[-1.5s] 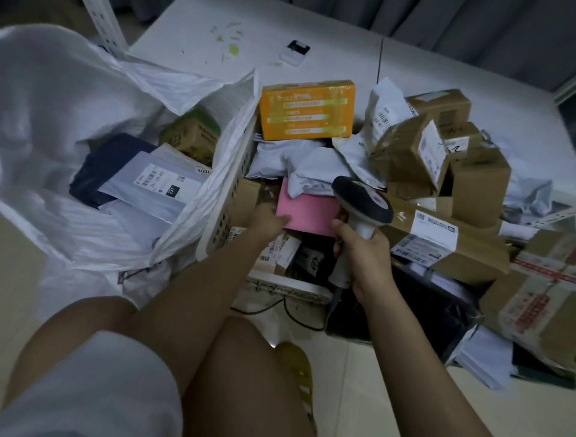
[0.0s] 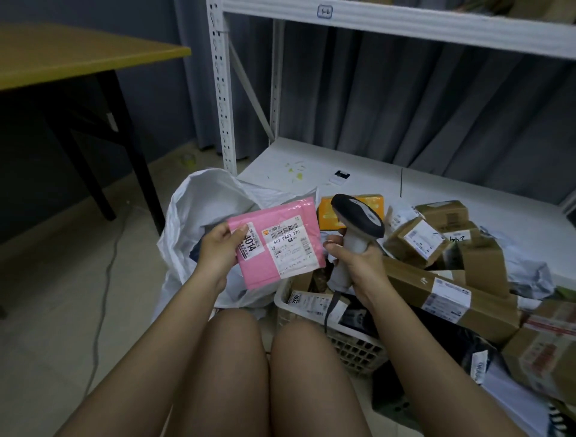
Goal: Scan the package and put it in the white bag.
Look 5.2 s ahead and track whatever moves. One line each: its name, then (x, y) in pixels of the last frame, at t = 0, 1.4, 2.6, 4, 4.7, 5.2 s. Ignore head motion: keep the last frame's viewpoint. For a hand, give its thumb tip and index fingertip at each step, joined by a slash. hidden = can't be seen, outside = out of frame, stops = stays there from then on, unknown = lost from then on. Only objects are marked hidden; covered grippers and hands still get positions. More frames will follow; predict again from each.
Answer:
handheld barcode scanner: (356, 231) (343, 254) (337, 257) (366, 279) (292, 224) (292, 227)
pink mailer: (276, 241) (278, 230) (248, 242) (263, 251) stops
small peach envelope: (315, 305) (315, 305) (315, 305) (312, 290) (236, 237) (238, 236)
left hand: (245, 225)/(247, 222) (261, 241)/(255, 228) (242, 251)/(216, 236) (316, 272)/(317, 269) (222, 240)/(220, 238) (222, 235)/(218, 233)
right hand: (326, 247)/(333, 238) (329, 272)/(338, 278) (321, 264)/(326, 268) (349, 284)/(353, 286) (275, 232)/(282, 239) (280, 240)/(294, 248)

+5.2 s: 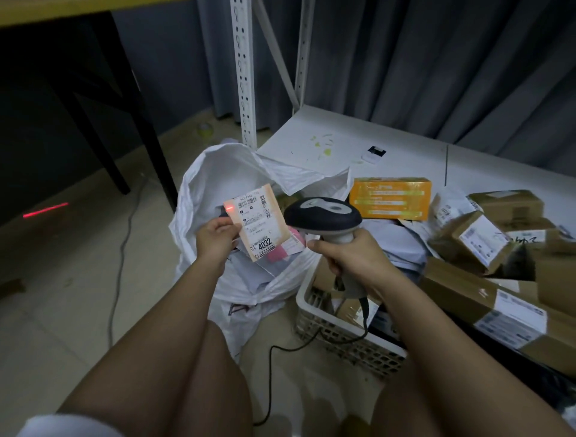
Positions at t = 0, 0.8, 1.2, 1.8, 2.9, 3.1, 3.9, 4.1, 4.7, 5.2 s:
handheld barcode scanner: (328, 226) (343, 219) (382, 214) (465, 242) (348, 211) (322, 217) (373, 216) (375, 210) (361, 200) (332, 221)
small peach envelope: (257, 223) (246, 233) (264, 205) stops
pale grey poly mailer: (397, 241) (397, 241) (397, 241) (397, 241) (310, 226) (297, 240) (315, 223) (284, 207) (302, 220) (297, 278)
left hand: (239, 226)/(235, 224) (233, 227)/(234, 226) (290, 231)/(286, 216) (383, 249)/(364, 238) (301, 197)/(296, 209) (283, 214)/(278, 224) (313, 231)/(304, 214) (287, 205)/(286, 210) (289, 210)/(229, 225) (301, 276)/(302, 256)
right hand: (311, 242)/(329, 254) (321, 229)/(334, 237) (364, 224)/(375, 234) (442, 243)/(446, 246) (323, 233)/(342, 212) (311, 237)/(321, 225) (341, 219)/(345, 223) (348, 215)/(353, 217) (327, 215)/(348, 205) (317, 254)/(326, 228)

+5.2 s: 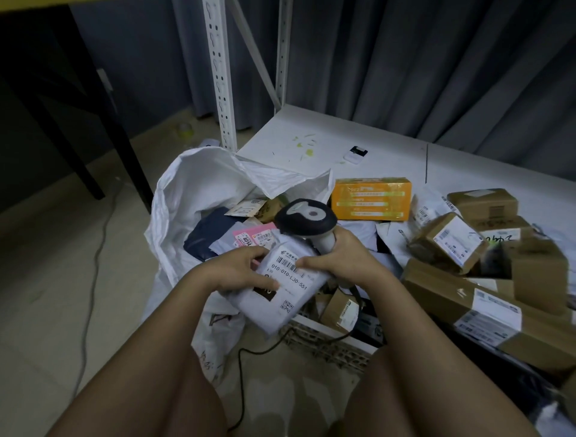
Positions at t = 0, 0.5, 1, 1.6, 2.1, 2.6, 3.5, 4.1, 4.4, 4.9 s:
handheld barcode scanner: (311, 228) (320, 224) (315, 227) (324, 222) (350, 219) (491, 257) outside outside (413, 235) (356, 228)
pale grey poly mailer: (280, 284) (243, 227) (250, 227) (239, 222) (247, 208) stops
black wrapped box: (495, 374) (495, 374) (495, 374) (495, 374) (495, 374) (495, 374) (529, 398) (456, 301) (327, 249) (275, 224)
left hand: (280, 286)/(281, 264) (241, 233)/(232, 229) (248, 232)/(239, 226) (238, 224)/(217, 222) (262, 227)/(258, 216) (392, 274)/(385, 260) outside/(531, 348) (449, 288)/(390, 212) (317, 247)/(276, 203) (249, 243)/(227, 195)
right hand: (295, 263)/(305, 235) (300, 235)/(313, 243) (296, 243)/(313, 251) (304, 230)/(315, 241) (331, 226)/(339, 239) (455, 256)/(465, 272) outside (523, 330)/(535, 341) (387, 241)/(390, 247) (330, 225)/(333, 229)

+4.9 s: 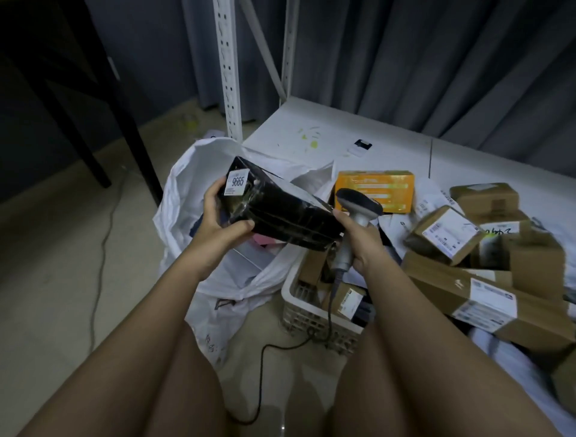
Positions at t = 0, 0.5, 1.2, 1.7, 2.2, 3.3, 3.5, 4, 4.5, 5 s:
handheld barcode scanner: (358, 214) (372, 200) (364, 193) (318, 211) (320, 215) (334, 208) (335, 208) (406, 214) (536, 300) (531, 296)
black wrapped box: (281, 205) (289, 210) (294, 254) (263, 211) (260, 211) (227, 200) (226, 215) (213, 205) stops
long cardboard box: (486, 302) (486, 302) (486, 302) (486, 302) (486, 302) (486, 302) (486, 302) (486, 302) (478, 294) (458, 288)
left hand: (255, 224)/(235, 178) (247, 222)/(227, 201) (289, 260)/(287, 234) (270, 221)/(254, 202) (267, 219)/(252, 205) (235, 205)/(208, 204) (228, 209)/(220, 196) (310, 221)/(310, 209) (441, 297)/(418, 250) (415, 281)/(405, 244)
right hand: (333, 211)/(336, 216) (342, 208)/(359, 204) (334, 208)/(341, 200) (300, 224)/(308, 227) (298, 227)/(315, 236) (313, 213)/(323, 225) (315, 212)/(325, 224) (385, 213)/(390, 225) (505, 292)/(510, 305) (503, 292)/(507, 298)

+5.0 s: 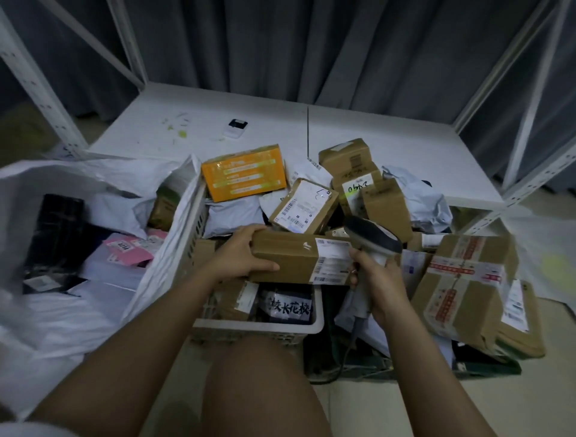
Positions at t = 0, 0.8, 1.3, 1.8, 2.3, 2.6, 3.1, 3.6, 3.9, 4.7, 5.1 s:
handheld barcode scanner: (372, 248) (122, 215) (137, 207) (144, 207) (144, 206) (129, 226) (137, 248) (148, 245) (158, 223) (304, 208) (304, 207)
long cardboard box: (315, 259) (63, 300) (55, 287) (13, 243) (21, 227) (28, 254) (40, 257) (44, 257) (7, 231) outside outside
small taped cardboard box: (303, 208) (303, 208) (303, 208) (303, 208) (303, 208) (303, 208) (303, 208) (303, 208) (303, 208) (266, 237) (268, 231)
left hand: (280, 263)/(269, 226) (52, 233)/(20, 192) (78, 229)/(41, 194) (57, 232)/(25, 221) (99, 258)/(66, 215) (76, 267)/(68, 237) (65, 277)/(67, 248) (71, 276)/(70, 247) (62, 256)/(36, 238) (265, 235)/(238, 205) (274, 226)/(247, 203)
right hand: (351, 250)/(355, 255) (88, 262)/(103, 237) (105, 226)/(113, 227) (111, 234)/(121, 229) (116, 232)/(129, 218) (123, 245)/(128, 236) (130, 277)/(136, 257) (147, 270)/(150, 258) (149, 241)/(161, 236) (282, 212)/(287, 218) (287, 207)/(289, 214)

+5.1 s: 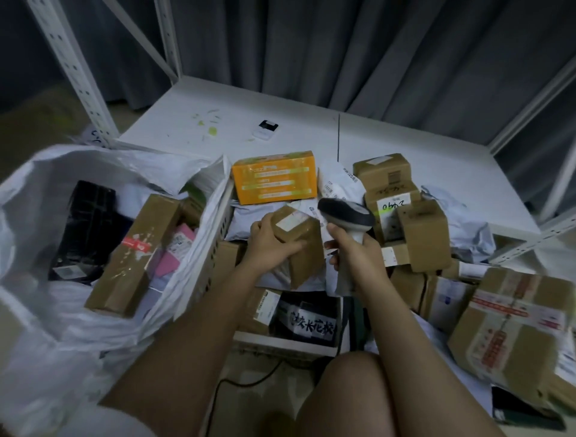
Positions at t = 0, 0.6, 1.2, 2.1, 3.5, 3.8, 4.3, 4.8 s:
handheld barcode scanner: (348, 225) (205, 208) (203, 211) (196, 207) (197, 242) (195, 237) (194, 225) (213, 226)
small taped cardboard box: (298, 243) (128, 271) (92, 251) (96, 229) (80, 219) (78, 220) (60, 231) (94, 243)
left hand: (310, 241)/(280, 212) (129, 202)/(151, 224) (102, 244)/(94, 208) (105, 235)/(111, 235) (100, 237)/(68, 227) (97, 237)/(64, 233) (70, 246)/(56, 215) (105, 255)/(94, 237)
right hand: (330, 224)/(330, 231) (149, 245)/(194, 206) (158, 214)/(175, 218) (160, 232)/(172, 228) (175, 266)/(201, 275) (171, 259)/(194, 268) (177, 237)/(196, 253) (196, 240)/(211, 253)

